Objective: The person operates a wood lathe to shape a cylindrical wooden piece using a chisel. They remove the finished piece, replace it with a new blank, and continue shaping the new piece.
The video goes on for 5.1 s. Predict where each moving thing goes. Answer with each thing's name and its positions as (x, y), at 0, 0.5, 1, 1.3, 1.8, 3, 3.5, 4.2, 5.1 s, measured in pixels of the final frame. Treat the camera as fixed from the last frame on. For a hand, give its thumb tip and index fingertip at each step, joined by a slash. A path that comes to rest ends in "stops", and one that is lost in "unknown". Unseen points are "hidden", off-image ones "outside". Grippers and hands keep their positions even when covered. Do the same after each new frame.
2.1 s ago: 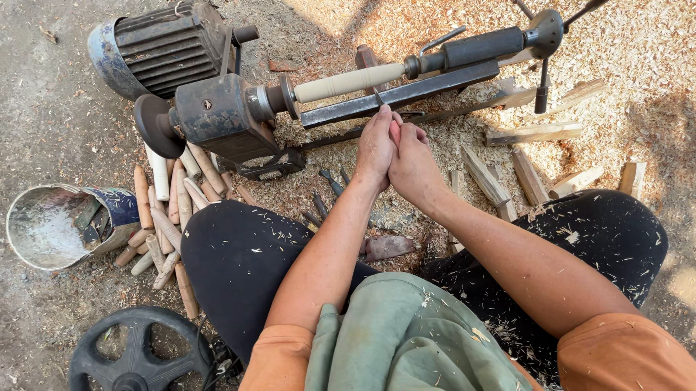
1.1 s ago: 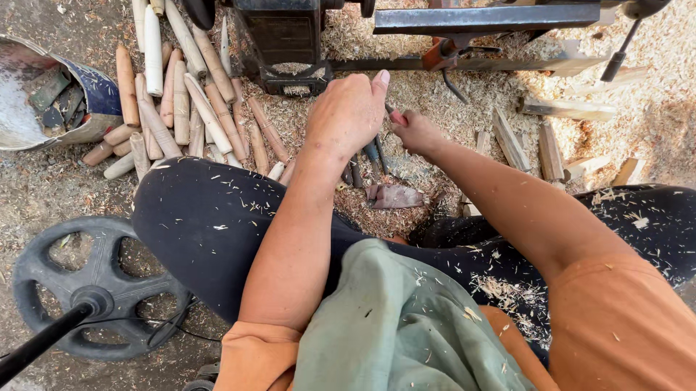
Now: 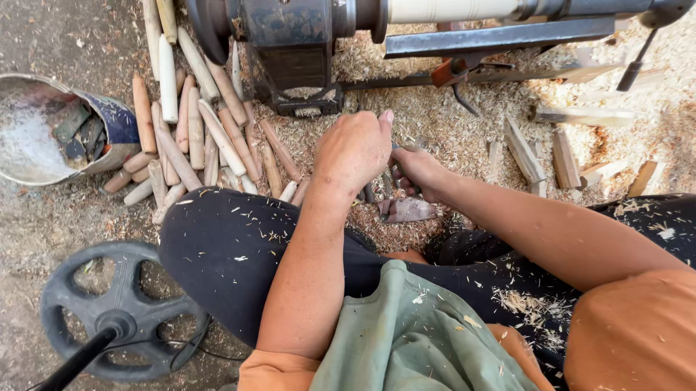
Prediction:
wide chisel with dark handle: (396, 174) (417, 118) (410, 117) (405, 122) (419, 132) (481, 116) (448, 116) (380, 136) (364, 207)
bent metal locking lever: (464, 101) (464, 101) (464, 101) (464, 101) (464, 101) (464, 101) (464, 101) (464, 101) (421, 103)
left hand: (389, 109)/(375, 141) (418, 64)/(430, 91) (412, 57)/(421, 90) (405, 65)/(414, 95) (426, 71)/(427, 97) (482, 72)/(487, 100) (449, 69)/(457, 101) (370, 96)/(376, 126) (343, 82)/(333, 105)
right hand: (391, 153)/(389, 163) (427, 84)/(413, 104) (420, 88)/(409, 104) (418, 86)/(401, 103) (442, 89)/(425, 107) (514, 86)/(504, 119) (471, 88)/(461, 118) (381, 117)/(378, 142) (417, 111)/(440, 125)

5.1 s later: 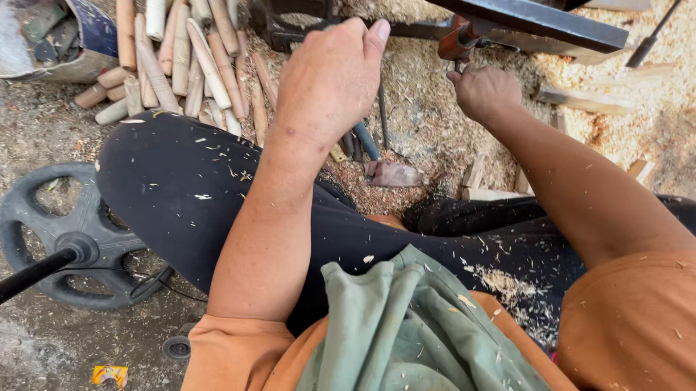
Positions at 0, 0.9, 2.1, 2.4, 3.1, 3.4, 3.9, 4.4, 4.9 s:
reddish sandpaper piece: (395, 174) hidden (477, 31) (464, 17) (501, 28) (461, 29) (418, 19) (416, 16) (471, 26)
bent metal locking lever: (459, 70) (529, 164) stops
left hand: (384, 27)/(365, 58) (457, 126)/(421, 136) outside outside outside outside outside outside outside
right hand: (453, 79)/(477, 98) (413, 207)/(419, 193) (506, 30)/(481, 35) (470, 30)/(462, 54) (535, 49)/(518, 68) (493, 45)/(482, 69) (451, 37)/(449, 55) (452, 40)/(451, 52) (506, 48)/(501, 65)

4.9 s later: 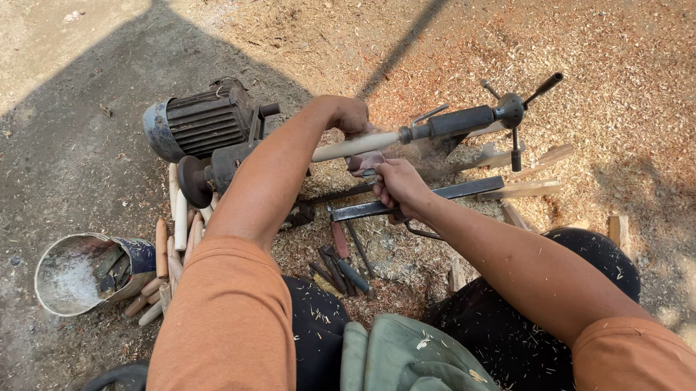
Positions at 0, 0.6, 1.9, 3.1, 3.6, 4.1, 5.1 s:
reddish sandpaper piece: (364, 160) (368, 161) (391, 171) (399, 276) stops
pale turned wooden handle: (355, 146) (355, 146) (356, 147) (331, 139) (335, 143) (332, 141) (337, 144)
spoked tailstock handwheel: (510, 110) (510, 110) (510, 110) (479, 108) (492, 111) (491, 105) (484, 111)
left hand: (371, 128)/(359, 138) (378, 123)/(362, 138) (391, 145)/(383, 141) (345, 150)/(332, 139) (353, 156)/(341, 145) (346, 152)/(336, 142) (360, 151)/(352, 143)
right hand: (379, 168)/(379, 178) (382, 168)/(380, 180) (414, 179)/(410, 192) (468, 84)/(461, 85) (497, 124)/(485, 123) (497, 118)/(483, 120) (482, 135)/(470, 144)

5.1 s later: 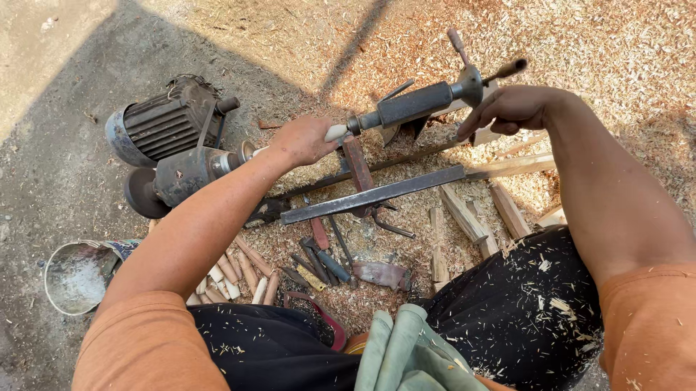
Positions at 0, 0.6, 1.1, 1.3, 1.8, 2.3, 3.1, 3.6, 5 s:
pale turned wooden handle: (310, 141) (309, 142) (305, 145) (306, 147) (306, 144) (320, 146) (148, 171) (186, 234) (186, 234)
spoked tailstock handwheel: (471, 86) (472, 88) (473, 91) (475, 93) (475, 92) (478, 83) hidden hidden (417, 124)
left hand: (336, 145)/(328, 136) (335, 155)/(331, 144) (333, 158)/(327, 146) (334, 159)/(325, 143) (331, 161)/(325, 146) (343, 176)/(340, 162) (138, 170)/(147, 168) (114, 236)/(97, 198) (326, 192)/(333, 181)
right hand: (480, 109)/(466, 121) (489, 86)/(472, 87) (491, 83)/(482, 88) (489, 99)/(484, 112) (493, 78)/(476, 83) (496, 107)/(484, 118) (494, 133)/(492, 134) (522, 162)/(521, 155) (459, 231)/(481, 240)

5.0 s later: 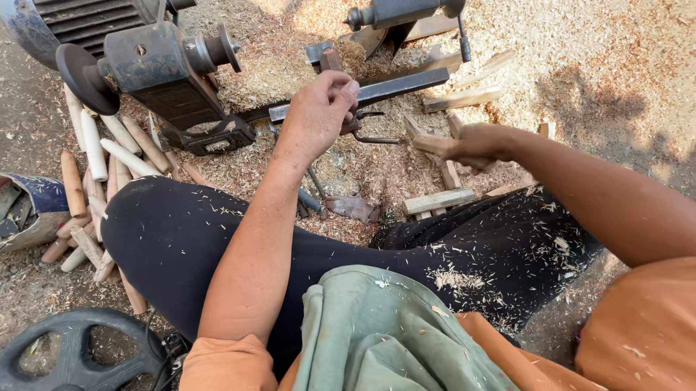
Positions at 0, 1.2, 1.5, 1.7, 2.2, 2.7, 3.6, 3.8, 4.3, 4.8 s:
rough wooden blank: (448, 149) (312, 62) (308, 67) (308, 65) (308, 66) (306, 62) (313, 61) stops
spoked tailstock handwheel: (455, 5) (464, 17) (465, 9) (464, 13) (470, 4) (464, 13) (471, 4) (474, 5) stops
left hand: (354, 85)/(351, 84) (307, 53)/(308, 52) (301, 52)/(310, 50) (301, 52)/(311, 50) (303, 50)/(304, 52) (295, 51)/(297, 51) (311, 51)/(299, 62) stops
right hand: (445, 158)/(462, 166) (490, 1)/(481, 3) (476, 40)/(463, 49) (462, 25)/(451, 26) outside (461, 25)/(450, 30) (492, 23)/(479, 32) (494, 24)/(480, 36) stops

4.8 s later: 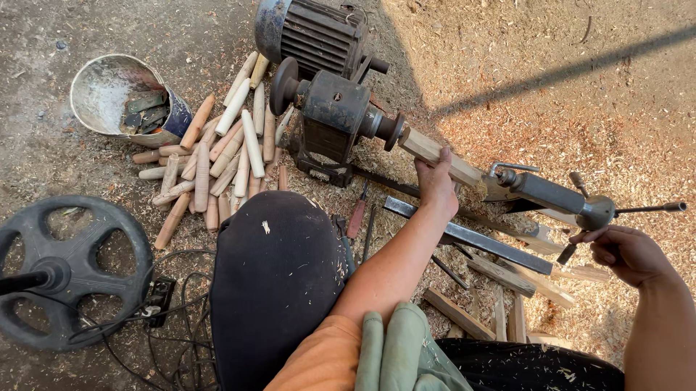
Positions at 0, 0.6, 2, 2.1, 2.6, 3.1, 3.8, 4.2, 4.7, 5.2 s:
rough wooden blank: (440, 157) (447, 154) (456, 163) (456, 164) (457, 162) (459, 162) (464, 164) (468, 161) stops
spoked tailstock handwheel: (597, 213) (578, 208) (583, 221) (586, 219) (583, 218) (583, 215) (578, 217) (586, 213) (566, 227) (584, 221)
left hand: (446, 151)/(427, 145) (435, 149)/(425, 143) (433, 149)/(431, 145) (433, 149)/(431, 145) (432, 148)/(433, 146) (435, 148)/(432, 146) (444, 152)/(437, 148) (455, 155)/(454, 160) (564, 221)/(568, 209) (566, 215)/(568, 211)
right hand: (599, 237)/(586, 236) (578, 235)/(562, 236) (656, 216)/(617, 201) (643, 212)/(612, 199) (619, 213)/(586, 202) (613, 201)/(603, 189) (597, 200)/(579, 189) (594, 219)/(578, 227) (579, 147)/(578, 161) (584, 251)/(575, 261)

